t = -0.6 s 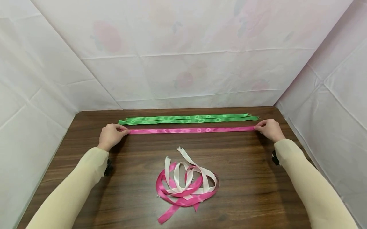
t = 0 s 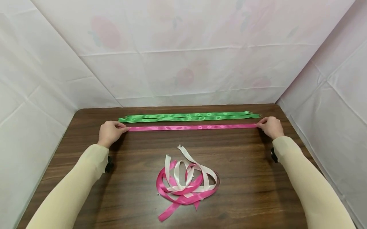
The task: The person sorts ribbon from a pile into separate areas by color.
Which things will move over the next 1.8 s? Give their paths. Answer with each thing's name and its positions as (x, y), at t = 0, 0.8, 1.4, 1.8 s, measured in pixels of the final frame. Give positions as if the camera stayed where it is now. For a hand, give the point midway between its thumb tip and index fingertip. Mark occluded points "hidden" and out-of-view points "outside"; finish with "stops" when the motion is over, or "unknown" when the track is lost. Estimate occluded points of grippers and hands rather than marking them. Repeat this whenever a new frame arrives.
left hand: (121, 129) (120, 128) (117, 127) (129, 127)
right hand: (254, 125) (256, 125) (256, 124) (243, 121)

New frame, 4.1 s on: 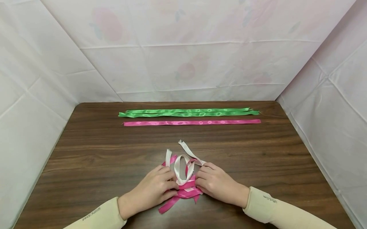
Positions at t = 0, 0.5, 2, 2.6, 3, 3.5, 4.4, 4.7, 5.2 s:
pink satin ribbon: (188, 184) (188, 184) (190, 170) (201, 154) (204, 146) (204, 140) (196, 134) (192, 130) (189, 127)
left hand: (174, 193) (174, 191) (167, 176) (156, 168) (149, 161) (142, 154) (128, 137) (122, 131) (116, 128)
right hand: (191, 185) (191, 184) (204, 170) (232, 150) (243, 139) (248, 134) (242, 135) (243, 133) (249, 129)

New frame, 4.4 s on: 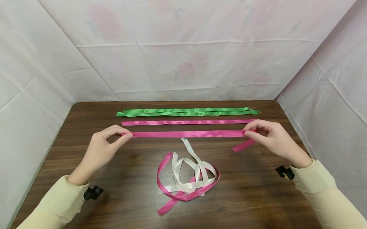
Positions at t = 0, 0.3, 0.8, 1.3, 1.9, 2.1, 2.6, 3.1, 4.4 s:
pink satin ribbon: (195, 134) (191, 130) (188, 127) stops
left hand: (126, 137) (120, 131) (114, 128) (114, 126) (118, 124) (120, 125) (121, 129) (121, 128) (121, 123)
right hand: (241, 135) (242, 133) (249, 129) (254, 126) (252, 124) (251, 124) (248, 126) (247, 127) (253, 122)

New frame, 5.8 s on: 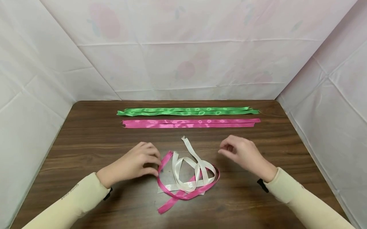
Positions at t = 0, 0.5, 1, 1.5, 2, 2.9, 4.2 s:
pink satin ribbon: (197, 192) (197, 192) (191, 196) (185, 197) (187, 194) (194, 177) (201, 161)
left hand: (155, 172) (157, 187) (158, 188) (163, 191) (160, 188) (156, 180) (139, 164)
right hand: (216, 151) (195, 181) (176, 199) (173, 205) (181, 203) (205, 181) (227, 167)

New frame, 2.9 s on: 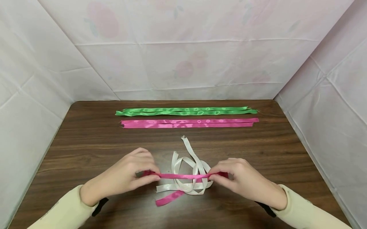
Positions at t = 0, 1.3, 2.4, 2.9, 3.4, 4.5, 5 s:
pink satin ribbon: (194, 177) (200, 161) (198, 148) (196, 145) (192, 137) (192, 128) (191, 129)
left hand: (155, 181) (138, 165) (116, 145) (108, 140) (102, 135) (110, 130) (114, 130)
right hand: (204, 181) (226, 166) (240, 157) (250, 155) (256, 143) (263, 126) (256, 126)

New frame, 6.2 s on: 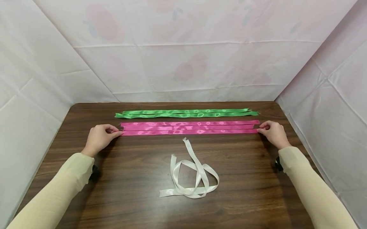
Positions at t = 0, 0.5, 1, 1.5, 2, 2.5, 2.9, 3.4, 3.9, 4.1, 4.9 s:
left hand: (113, 133) (114, 133) (113, 133) (110, 132) (103, 127) (108, 131) (124, 139) (145, 147) (163, 144) (170, 144) (185, 149)
right hand: (255, 129) (256, 129) (257, 129) (261, 127) (265, 121) (260, 121) (251, 126) (227, 138) (209, 149) (203, 157) (193, 169)

